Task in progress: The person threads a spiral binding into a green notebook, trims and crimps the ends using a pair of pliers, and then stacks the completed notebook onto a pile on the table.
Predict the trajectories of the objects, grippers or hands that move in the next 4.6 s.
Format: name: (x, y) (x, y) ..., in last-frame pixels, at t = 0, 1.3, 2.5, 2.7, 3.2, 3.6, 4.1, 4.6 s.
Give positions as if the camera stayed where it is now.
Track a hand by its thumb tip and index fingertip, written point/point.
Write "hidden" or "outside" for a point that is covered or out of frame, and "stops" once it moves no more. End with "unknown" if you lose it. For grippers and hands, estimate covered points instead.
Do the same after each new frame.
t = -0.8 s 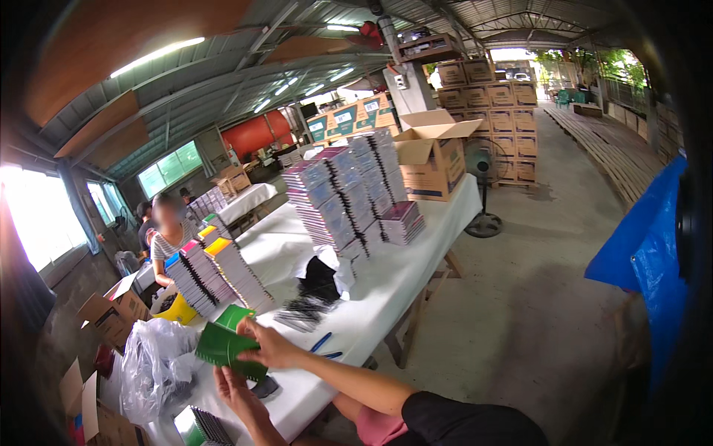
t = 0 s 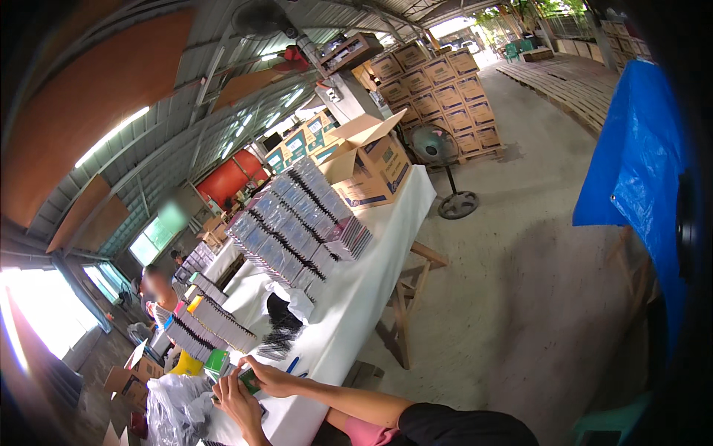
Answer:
green notebook: (243, 382) (247, 415) (272, 430) stops
black spiral binding coil: hidden hidden (260, 383) (274, 401) (278, 399) (276, 402) (275, 401) (289, 396)
left hand: (240, 381)/(237, 371) (251, 407)/(238, 402) (281, 413)/(272, 423) (282, 411)/(271, 419) (283, 412)/(270, 421) (284, 413)/(268, 418) (280, 415)/(265, 417) (280, 420)/(269, 422)
right hand: (251, 382)/(238, 362) (262, 403)/(260, 401) (260, 381)/(258, 381) (275, 403)/(268, 403) (280, 404)/(272, 405) (273, 403)/(271, 405) (270, 408)/(266, 406) (267, 416)/(275, 411)

